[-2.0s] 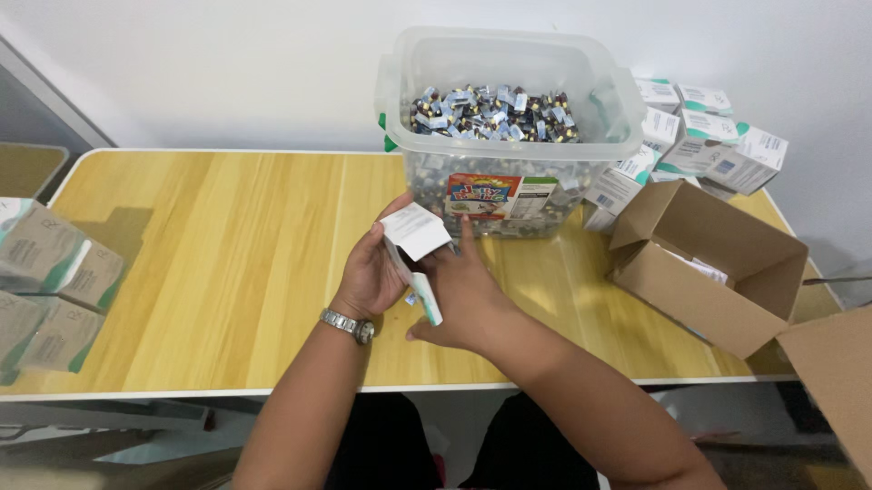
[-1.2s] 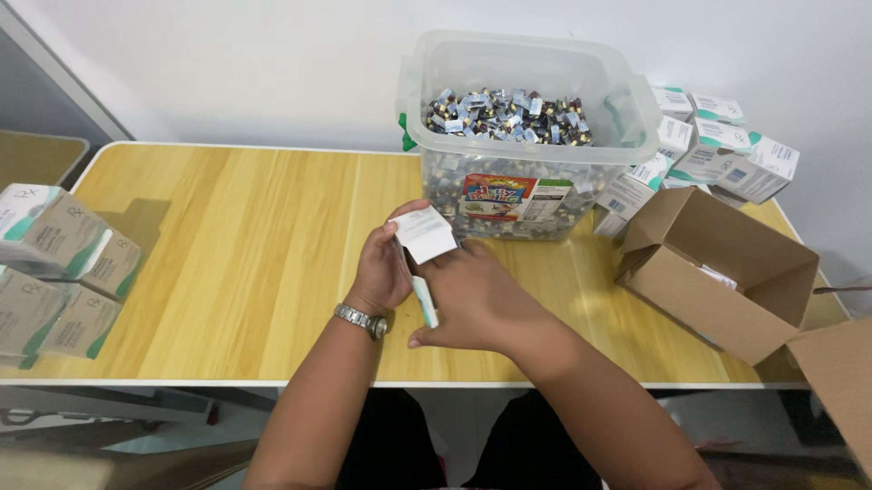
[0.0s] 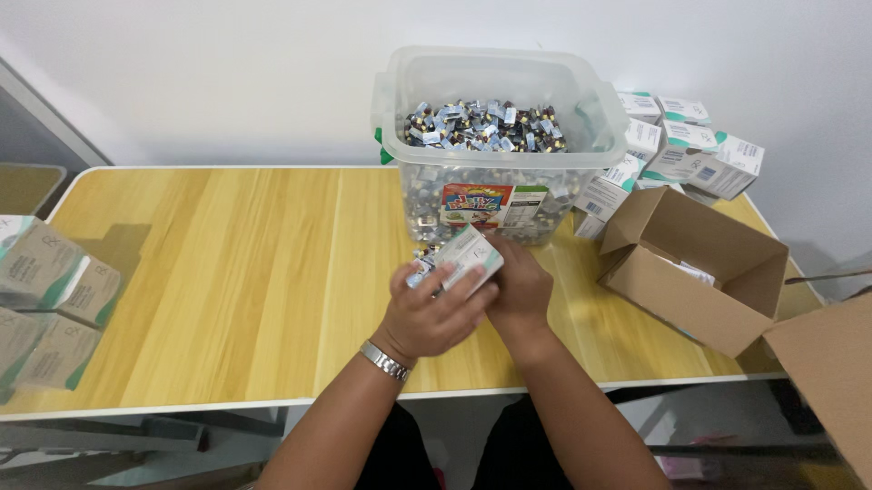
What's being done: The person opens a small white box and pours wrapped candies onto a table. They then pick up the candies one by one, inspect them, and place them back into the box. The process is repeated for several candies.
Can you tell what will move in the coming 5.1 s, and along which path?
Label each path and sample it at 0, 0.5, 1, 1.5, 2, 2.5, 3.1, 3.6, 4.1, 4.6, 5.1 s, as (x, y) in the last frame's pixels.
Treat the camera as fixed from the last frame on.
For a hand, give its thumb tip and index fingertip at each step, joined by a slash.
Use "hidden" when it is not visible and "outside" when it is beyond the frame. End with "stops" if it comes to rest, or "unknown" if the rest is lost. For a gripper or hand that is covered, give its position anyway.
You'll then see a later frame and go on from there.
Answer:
small white and teal box: (461, 263) (468, 270) (446, 259) (444, 257) (453, 262) (456, 263) (443, 257) (443, 253) (441, 259) (438, 256) (430, 248)
folded paper leaflet: hidden hidden hidden hidden (650, 243) (613, 190) (448, 273) (437, 258) (432, 259) (427, 261) (423, 262)
left hand: (478, 309)/(486, 288) (498, 332)/(461, 244) (455, 281)/(426, 236) (453, 284)/(429, 238) (465, 288)/(439, 238) (465, 293)/(440, 242) (440, 283)/(429, 243) (447, 275)/(412, 241) (434, 288)/(422, 251) (452, 283)/(415, 251) (434, 263)/(401, 238)
right hand: (481, 258)/(485, 238) (499, 257)/(493, 251) (479, 276)/(488, 254) (674, 208)/(684, 202) (670, 250)/(657, 239) (642, 205)/(648, 192) (459, 260)/(463, 251) (457, 292)/(437, 273) (463, 295)/(442, 275) (457, 289)/(452, 275) (469, 308)/(434, 267)

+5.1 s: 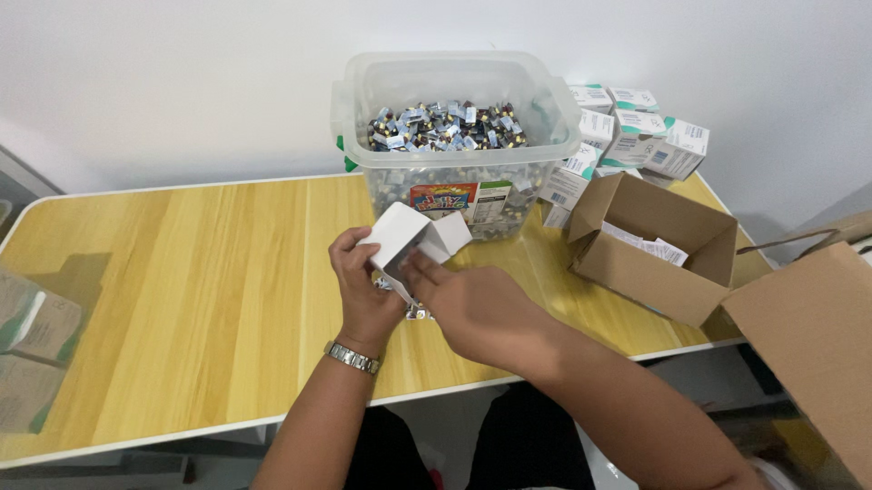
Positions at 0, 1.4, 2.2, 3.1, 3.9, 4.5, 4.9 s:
small white and teal box: (406, 250) (349, 257) (345, 256) (346, 256) (343, 249) stops
folded paper leaflet: (399, 265) (355, 260) hidden hidden hidden hidden hidden
small handful of wrapped candies: hidden (401, 280) (429, 253) (410, 261) stops
left hand: (412, 266)/(375, 243) (368, 293)/(317, 234) (361, 277)/(322, 234) stops
right hand: (449, 307)/(411, 269) (410, 280)/(399, 267) (437, 237)/(425, 238) (436, 262)/(404, 231) (432, 252)/(412, 234) (447, 227)/(408, 222) (431, 261)/(410, 217)

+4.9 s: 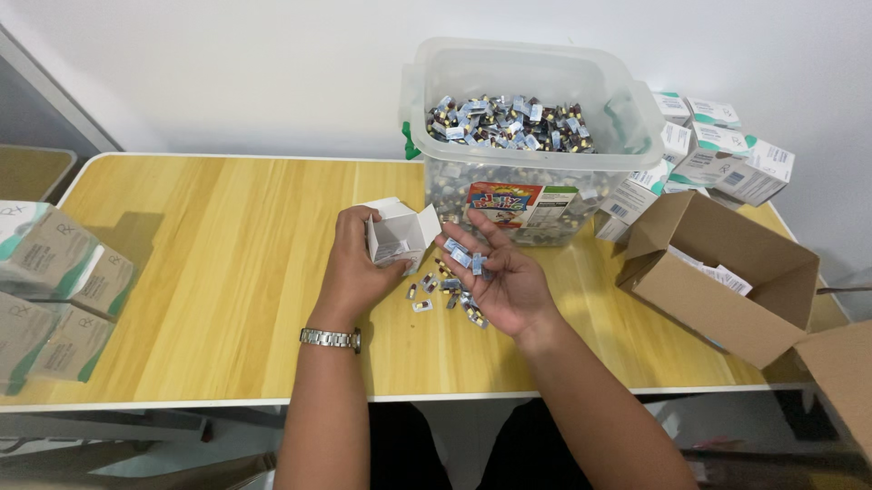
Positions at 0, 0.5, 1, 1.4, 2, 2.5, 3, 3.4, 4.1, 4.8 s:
small white and teal box: (396, 238) (397, 239) (398, 239) (403, 243) (403, 245) (399, 240) (400, 239) (400, 238) (383, 230) (369, 229)
small handful of wrapped candies: (465, 256) (466, 250) (460, 248) (432, 227) (413, 242) (399, 253) (401, 251) (402, 251) hidden hidden
small handful of wrapped candies: hidden hidden hidden hidden hidden hidden (460, 279) (442, 239) (461, 248) (504, 262)
loose pile of wrapped candies: (451, 291) (451, 291) (451, 291) (451, 291) (451, 291) (454, 287) (466, 309) stops
left hand: (410, 263)/(377, 218) (410, 265)/(379, 219) (409, 265)/(380, 219) (415, 272)/(387, 223) (415, 270)/(385, 222) (405, 267)/(371, 214) (409, 268)/(372, 213) (407, 271)/(373, 215) (392, 259)/(355, 209) (390, 230)/(327, 194)
right hand: (486, 262)/(468, 214) (488, 247)/(476, 220) (530, 228)/(475, 220) (493, 194)/(447, 188) (449, 199)/(391, 206) (460, 304)/(457, 275) (460, 289)/(453, 276) (443, 249)/(443, 237) (455, 220)/(449, 223) (526, 224)/(501, 226)

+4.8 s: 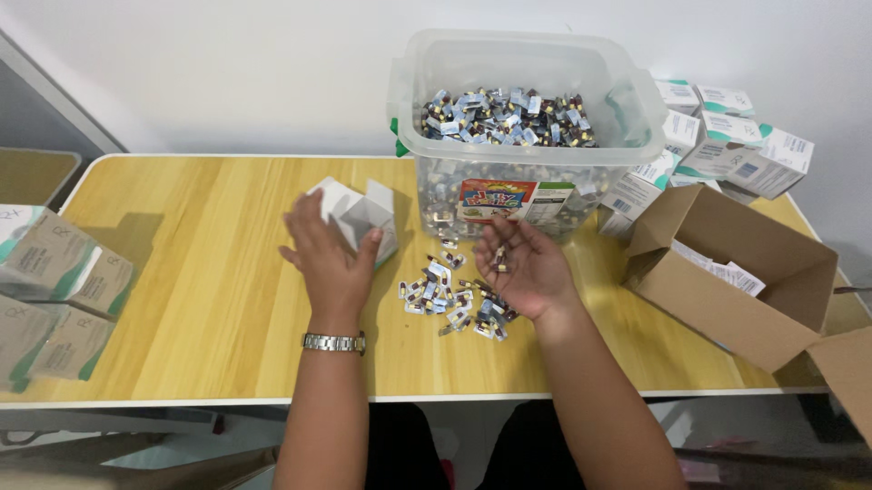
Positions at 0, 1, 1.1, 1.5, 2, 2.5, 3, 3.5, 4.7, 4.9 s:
small handful of wrapped candies: (500, 259) (505, 261) (504, 261) (504, 263) (502, 263) (499, 262) (475, 281) (453, 279) hidden hidden
left hand: (382, 227)/(317, 191) (468, 281)/(464, 274) (468, 283)/(467, 274) (465, 288)/(464, 264) (463, 281)/(465, 276) (470, 263)/(466, 251) (471, 261)/(476, 244) (436, 253)/(462, 250) (445, 256)/(447, 245) (456, 266)/(459, 248)
right hand: (524, 220)/(497, 222) (532, 223)/(505, 228) (533, 223)/(506, 228) (532, 225)/(504, 227) (529, 224)/(501, 229) (525, 223)/(495, 226) (497, 228)/(457, 244) (474, 290)/(440, 253) (487, 260)/(478, 249) (484, 268)/(472, 260)

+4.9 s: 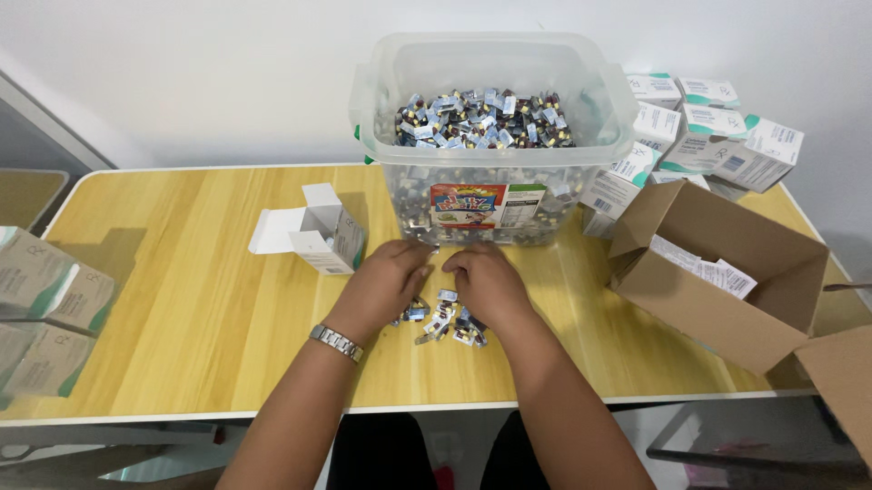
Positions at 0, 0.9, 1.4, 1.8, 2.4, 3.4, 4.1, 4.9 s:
loose pile of wrapped candies: (444, 316) (413, 283) (433, 299) stops
left hand: (427, 270)/(430, 252) (425, 313)/(419, 267) (426, 281)/(426, 270) (426, 279)/(426, 268) (442, 290)/(445, 254) (437, 281)/(433, 272) (430, 285)/(450, 260) (412, 266)/(420, 246)
right hand: (460, 270)/(448, 262) (448, 311)/(437, 277) (451, 264)/(448, 255) (483, 237)/(461, 237) (467, 247)/(437, 244) (475, 234)/(439, 235) (472, 234)/(436, 242) (480, 226)/(434, 232)

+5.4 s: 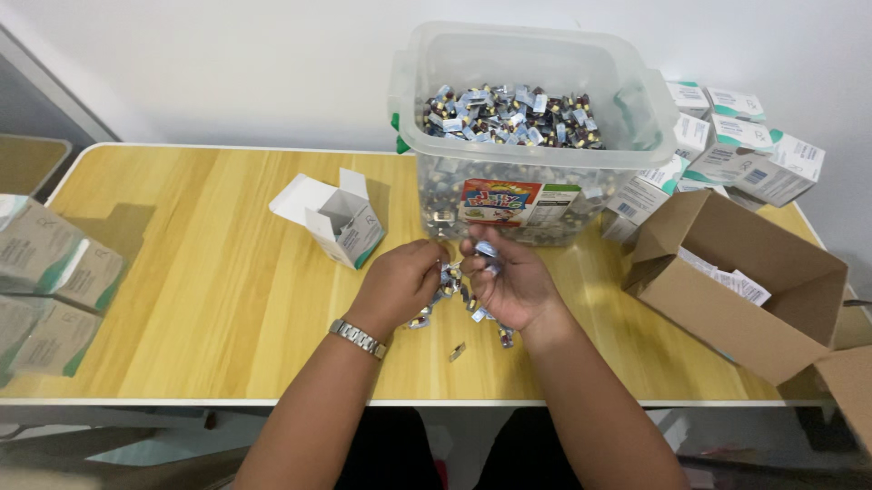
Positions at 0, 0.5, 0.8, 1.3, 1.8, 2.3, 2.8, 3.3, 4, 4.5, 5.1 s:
small handful of wrapped candies: (486, 256) (336, 166) (338, 183) (341, 210) (344, 236) stops
small handful of wrapped candies: hidden hidden hidden hidden hidden hidden (474, 285) (493, 264) (482, 270) (468, 274) (476, 265)
loose pile of wrapped candies: (459, 294) (459, 294) (459, 294) (459, 294) (459, 294) (462, 298) (465, 288) (477, 299) stops
left hand: (437, 267)/(442, 259) (447, 272)/(446, 266) (447, 275)/(443, 267) (448, 273)/(448, 250) (438, 266)/(441, 253) (442, 269)/(447, 263) (451, 287)/(455, 273) (453, 285)/(457, 271) (458, 281)/(462, 263) (464, 288)/(466, 257) (454, 273)/(458, 262)
right hand: (493, 227)/(473, 229) (332, 182)/(323, 166) (314, 205)/(316, 203) (370, 247)/(366, 249) (398, 233)/(379, 228) (505, 336)/(478, 281) (476, 301)/(477, 283) (498, 259)/(488, 245) (496, 260)/(471, 249) (483, 252)/(457, 254) (493, 243)/(466, 243)

